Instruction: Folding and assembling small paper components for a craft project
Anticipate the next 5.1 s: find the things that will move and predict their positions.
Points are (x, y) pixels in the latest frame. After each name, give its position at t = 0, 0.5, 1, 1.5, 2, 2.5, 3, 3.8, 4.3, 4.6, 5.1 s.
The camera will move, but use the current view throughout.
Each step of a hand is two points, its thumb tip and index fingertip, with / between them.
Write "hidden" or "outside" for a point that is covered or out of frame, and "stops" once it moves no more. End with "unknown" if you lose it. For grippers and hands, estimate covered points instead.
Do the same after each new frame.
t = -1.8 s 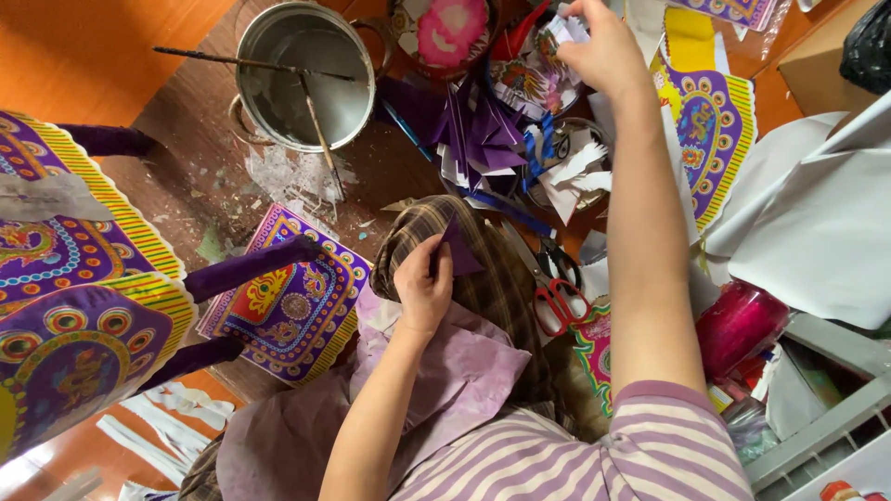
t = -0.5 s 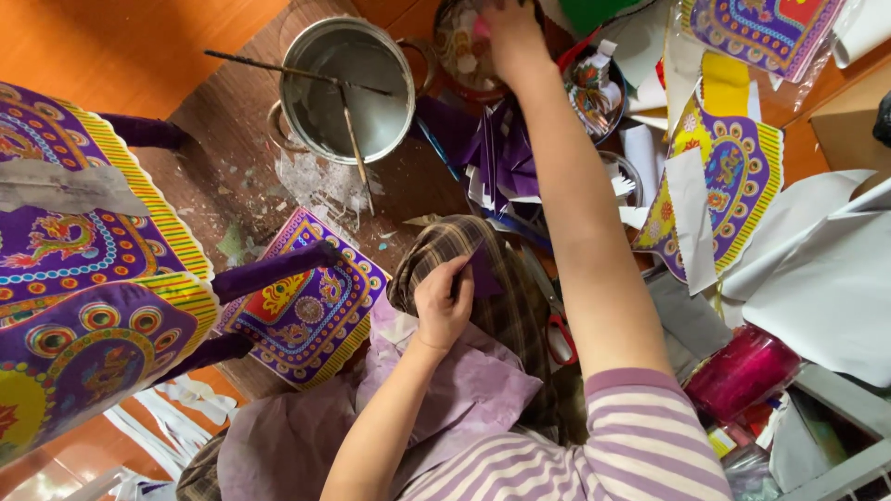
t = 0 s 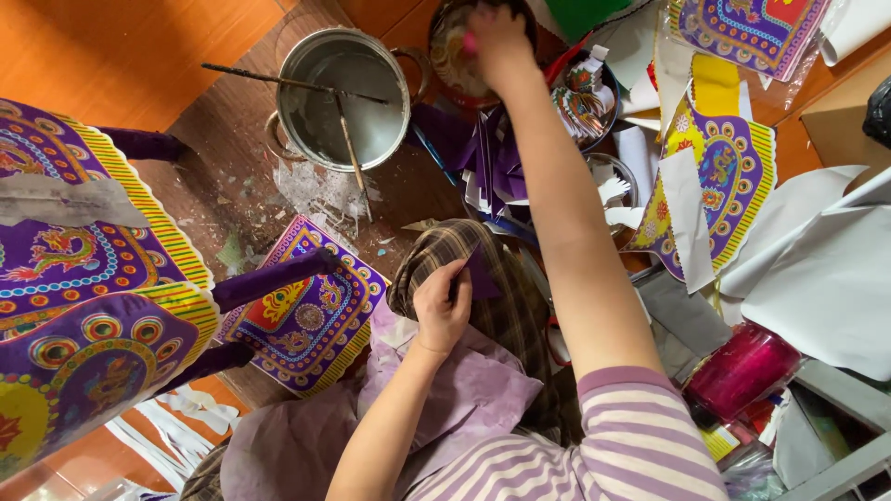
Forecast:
folded purple paper triangle: (482, 277) (489, 272) (485, 277) (473, 336) (448, 334) (418, 313) (420, 322) (401, 313) (403, 314) (399, 313) (394, 316)
yellow and purple printed paper stack with white strip: (707, 188) (707, 188) (707, 188) (707, 188) (707, 188) (707, 188) (707, 188) (724, 214) (748, 198) (748, 198) (790, 200)
pink and green printed paper ornament: (651, 399) (651, 399) (651, 399) (651, 399) (651, 399) (592, 428) (600, 383) stops
left hand: (465, 277)/(463, 262) (471, 274)/(469, 258) (476, 274)/(478, 266) (463, 324)/(460, 333) (443, 338)/(447, 343) (412, 321)/(417, 322) (414, 334)/(419, 330) (393, 327)/(399, 325) (396, 325)/(401, 331) (390, 325)/(398, 325) (387, 328)/(396, 328)
right hand: (492, 52)/(478, 23) (476, 55)/(480, 14) (545, 280)/(546, 275) (483, 312)/(480, 301) (593, 299)/(596, 291) (594, 404)/(594, 399) (685, 329)/(729, 303) (650, 235)/(714, 199) (706, 215)/(746, 191) (680, 212)/(680, 218) (741, 199)/(752, 180)

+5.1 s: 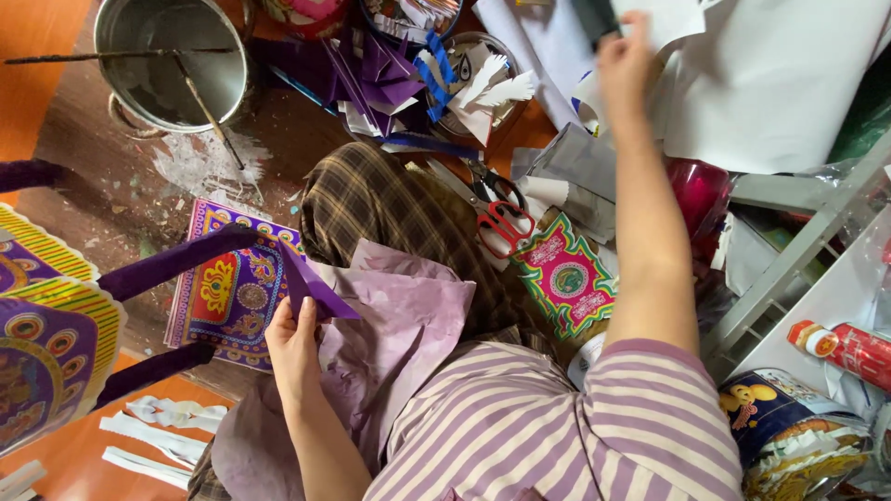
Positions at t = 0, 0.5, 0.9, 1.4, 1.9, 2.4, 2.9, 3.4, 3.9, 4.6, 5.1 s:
folded purple paper triangle: (312, 288) (304, 284) (325, 268) (383, 196) (383, 196) (385, 202) (389, 206) (378, 204) stops
yellow and purple printed paper stack with white strip: (654, 21) (673, 10) outside outside stops
pile of purple and white folded papers: (373, 84) (373, 84) (373, 84) (373, 84) (373, 84) (373, 84) (373, 84) (365, 73) (373, 59) stops
left hand: (308, 301)/(318, 299) (300, 299)/(309, 298) (321, 288)/(325, 276) (367, 206)/(367, 191) (371, 203)/(371, 188) (371, 209)/(371, 195) (375, 213)/(375, 198) (365, 214)/(363, 202) stops
right hand: (618, 42)/(619, 16) (623, 42)/(629, 20) (538, 56)/(566, 40) outside outside outside (468, 29)/outside (377, 151)/(336, 95) (430, 81)/(374, 40) (406, 93)/(373, 73) (381, 110)/(396, 98)

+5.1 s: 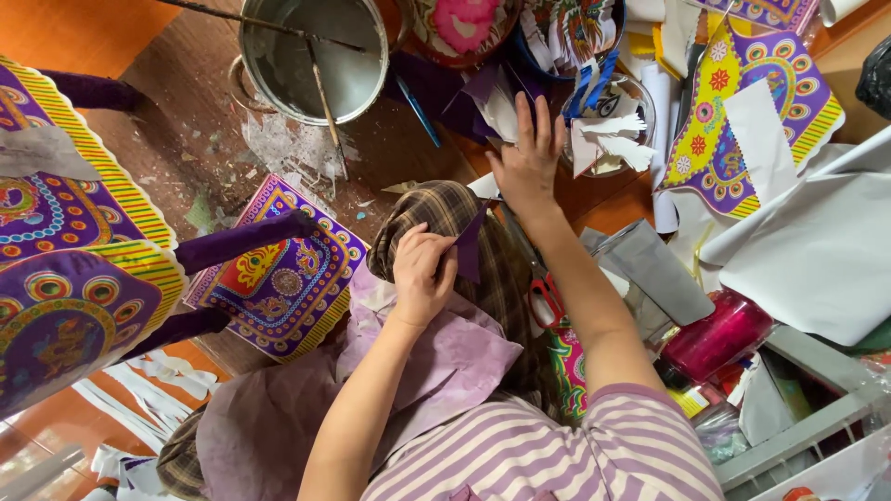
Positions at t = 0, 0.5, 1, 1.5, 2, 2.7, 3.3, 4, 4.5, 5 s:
folded purple paper triangle: (468, 248) (389, 250) (306, 388) (308, 462) (293, 443) (313, 437) (298, 450) (319, 414) (312, 393) (340, 404)
small cream stapler: hidden (520, 193) (354, 394) (340, 427) (339, 431) (374, 451) (357, 468) (340, 465) (350, 418) (354, 420)
pile of purple and white folded papers: (494, 104) (501, 140) stops
left hand: (452, 253)/(455, 242) (387, 258)/(392, 253) (324, 418)/(336, 405) (312, 474)/(312, 463) (297, 453)/(264, 439) (302, 461)/(299, 463) (316, 468)/(290, 455) (336, 425)/(345, 415) (315, 423)/(317, 417) (313, 449)/(305, 444)
right hand: (485, 150)/(505, 146) (523, 183)/(526, 171) (371, 423)/(375, 395) (336, 414)/(315, 379) (319, 432)/(294, 421) (328, 412)/(325, 417) (328, 469)/(322, 467) (310, 470)/(307, 464) (339, 414)/(321, 376) (343, 442)/(354, 423)

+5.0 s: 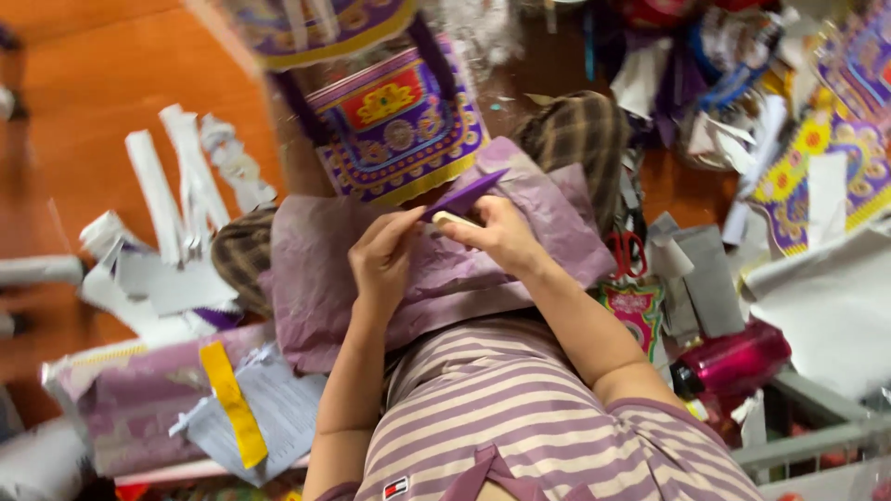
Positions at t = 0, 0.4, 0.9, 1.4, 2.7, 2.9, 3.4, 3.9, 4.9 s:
folded purple paper triangle: (464, 196) (470, 190) (486, 167) (426, 123) hidden hidden hidden hidden hidden
folded purple paper triangle: hidden hidden hidden hidden (444, 175) (438, 215) (423, 197) (434, 175) (455, 175)
small cream stapler: (457, 221) (450, 222) (467, 200) (623, 81) (490, 218) (483, 230) (460, 203) (467, 198) (456, 205)
left hand: (418, 221)/(424, 208) (424, 215)/(427, 205) (436, 189)/(441, 178) (429, 163)/(409, 145) (408, 200)/(409, 194) (414, 208)/(422, 213) (414, 201)/(403, 177) (423, 214)/(420, 202) (418, 206)/(419, 194)
right hand: (441, 233)/(449, 227) (445, 229)/(451, 217) (469, 198)/(465, 184) (639, 46)/(651, 21) (461, 169)/(456, 170) (452, 199)/(448, 199) (428, 223)/(427, 212) (426, 206)/(426, 190) (438, 224)/(441, 204)

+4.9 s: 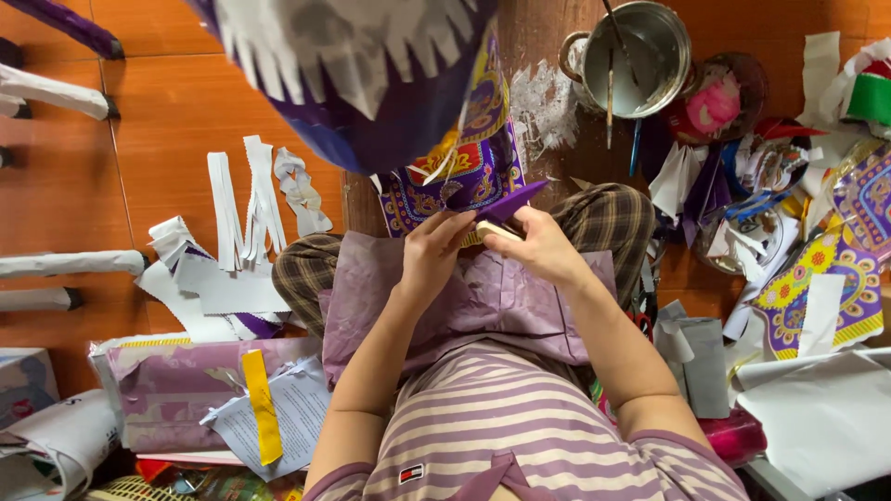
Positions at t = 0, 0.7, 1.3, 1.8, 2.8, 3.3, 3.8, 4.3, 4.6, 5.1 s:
folded purple paper triangle: (507, 205) (435, 208) (430, 208) (437, 203) (448, 166) stops
small cream stapler: (498, 232) (503, 164) (503, 119) stops
light wooden glue brush: (610, 100) (567, 80) (550, 72) stops
white fringed paper cutouts: (735, 246) (735, 246) (735, 246) (735, 246) (735, 246) (744, 245) (739, 237) (711, 237) (707, 230) (730, 235)
left hand: (474, 225)/(477, 214) (454, 213)/(437, 203) (429, 216)/(431, 208) (438, 214)/(438, 206) (559, 241)/(588, 220) (591, 264)/(613, 238) stops
right hand: (486, 244)/(491, 228) (520, 167)/(525, 151) (555, 94)/(565, 73) (532, 95)/(542, 65) (582, 134)/(579, 115) (729, 260)/(734, 250) (753, 246)/(746, 234) (725, 258)/(729, 234) (710, 252)/(721, 232) (736, 249)/(759, 233)

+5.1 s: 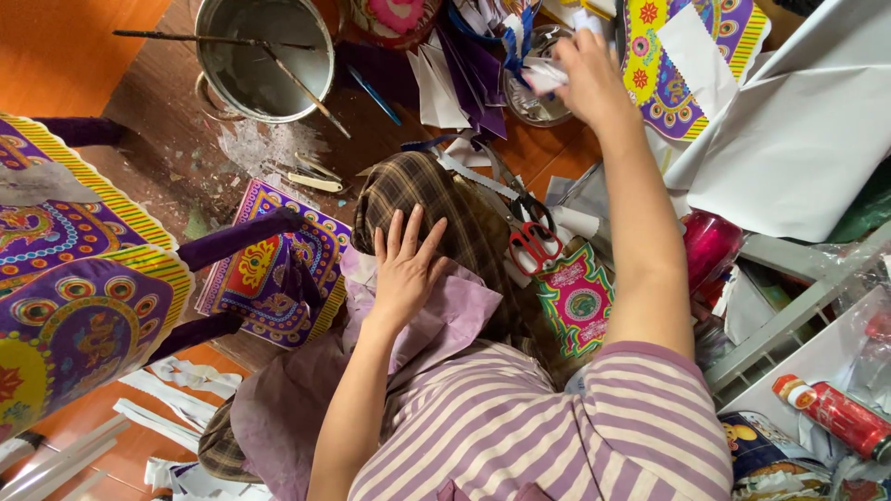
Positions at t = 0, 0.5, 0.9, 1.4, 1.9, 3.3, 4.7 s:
gold foil paper piece: hidden hidden (561, 83) (417, 215) (335, 339) (306, 371) (298, 435)
left hand: (448, 260)/(440, 220) (447, 258)/(444, 219) (446, 258)/(444, 219) (408, 261)/(378, 212) (341, 353)/(319, 340) (313, 383)/(306, 375) (291, 461)/(287, 459)
right hand: (557, 88)/(556, 57) (573, 128)/(550, 115) (594, 82)/(594, 53) (449, 205)/(436, 172) (335, 293)/(337, 293) (291, 357)/(288, 350) (318, 389)/(297, 434)

